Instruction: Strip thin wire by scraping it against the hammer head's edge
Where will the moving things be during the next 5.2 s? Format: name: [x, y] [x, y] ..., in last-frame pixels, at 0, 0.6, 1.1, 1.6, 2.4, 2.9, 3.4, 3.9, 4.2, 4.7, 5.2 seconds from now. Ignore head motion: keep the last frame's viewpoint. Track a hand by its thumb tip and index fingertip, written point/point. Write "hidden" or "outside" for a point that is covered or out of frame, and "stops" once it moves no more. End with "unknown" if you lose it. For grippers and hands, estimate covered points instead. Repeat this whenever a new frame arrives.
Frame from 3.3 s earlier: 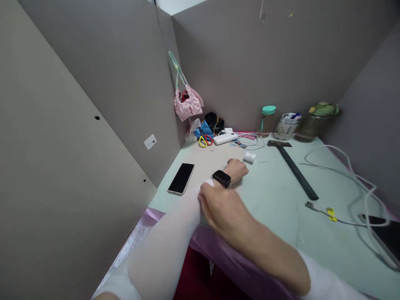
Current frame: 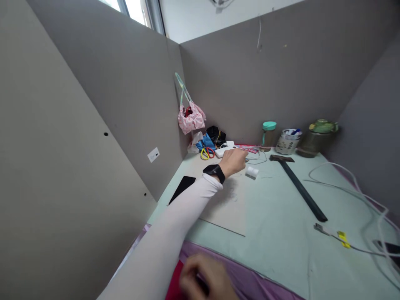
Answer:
short thin wire: hidden hidden hidden hidden hidden hidden hidden [251, 176] [253, 177] [246, 184] [237, 186]
left hand: [242, 157]/[244, 157] [273, 172]/[276, 174] [244, 169]/[241, 170] [241, 198]/[247, 201] [242, 192]/[247, 182] [243, 191]/[248, 183] [243, 191]/[248, 183] [251, 176]/[247, 181] [250, 178]/[247, 181] [242, 183]/[240, 185] [232, 186]/[232, 187]
right hand: [184, 272]/[185, 278] [227, 214]/[225, 208] [221, 226]/[218, 216] [205, 248]/[201, 231] [254, 190]/[247, 181] [269, 179]/[263, 171] [266, 179]/[263, 181] [254, 174]/[255, 175] [257, 175]/[257, 177] [262, 174]/[262, 171] unknown

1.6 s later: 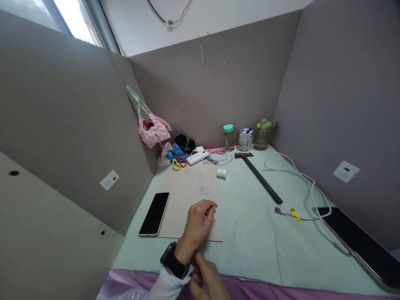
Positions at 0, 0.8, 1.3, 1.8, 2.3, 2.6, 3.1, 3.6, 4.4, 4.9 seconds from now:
hammer with black handle: [259, 175] [259, 175] [259, 175] [259, 175] [259, 175] [259, 175] [259, 175] [259, 174] [260, 174] [249, 172]
short thin wire: hidden hidden hidden hidden [218, 182] [220, 183] [217, 190] [211, 193] stops
left hand: [213, 206]/[219, 208] [216, 198]/[220, 186] [217, 197]/[221, 187] [217, 197]/[220, 187] [218, 182]/[216, 188] [218, 184]/[215, 188] [214, 189]/[212, 192] [206, 194]/[206, 196] stops
right hand: [184, 279]/[178, 259] [226, 193]/[219, 185] [236, 179]/[230, 172] [234, 179]/[232, 182] [220, 179]/[221, 180] [222, 180]/[222, 182] [228, 177]/[228, 173] unknown

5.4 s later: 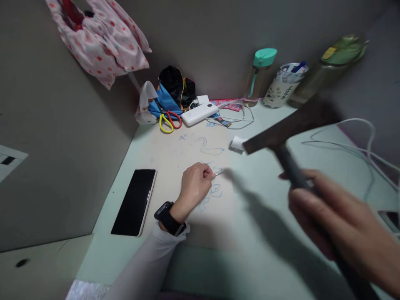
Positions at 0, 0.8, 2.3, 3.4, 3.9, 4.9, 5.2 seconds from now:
hammer with black handle: [301, 185] [257, 197] [246, 194] [260, 194] [264, 194] [260, 196] [260, 196]
right hand: [282, 196]/[276, 193] [249, 199]/[248, 199] [241, 197]/[240, 195] [254, 197]/[251, 196] [256, 196]/[253, 194] [252, 198]/[249, 193] [252, 198]/[249, 194]

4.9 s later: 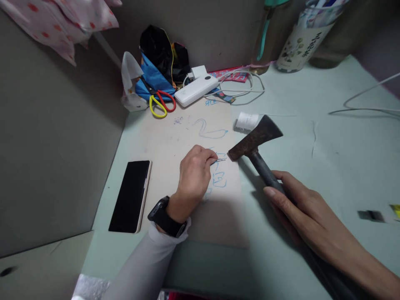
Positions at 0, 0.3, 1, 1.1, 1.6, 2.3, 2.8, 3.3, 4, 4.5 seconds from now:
hammer with black handle: [274, 184] [273, 184] [261, 183] [259, 183] [257, 183] [264, 183] [259, 184] [254, 185] [283, 177] [281, 180]
short thin wire: [220, 159] [221, 158] [217, 157] [217, 158] [218, 159] [219, 159] [218, 159] [217, 161] [232, 158] [240, 170]
left hand: [210, 157]/[218, 160] [211, 158]/[218, 161] [210, 156]/[215, 160] [210, 156]/[215, 160] [210, 158]/[215, 161] [210, 157]/[215, 161] [210, 157]/[215, 161] [208, 157]/[214, 160] [224, 160]/[227, 163] [234, 165]/[239, 168]
right hand: [264, 188]/[258, 181] [263, 188]/[259, 182] [253, 188]/[250, 183] [250, 187]/[248, 183] [249, 186]/[248, 183] [255, 187]/[253, 183] [250, 188]/[249, 185] [246, 189]/[247, 187] [272, 176]/[281, 192] [273, 179]/[280, 186]

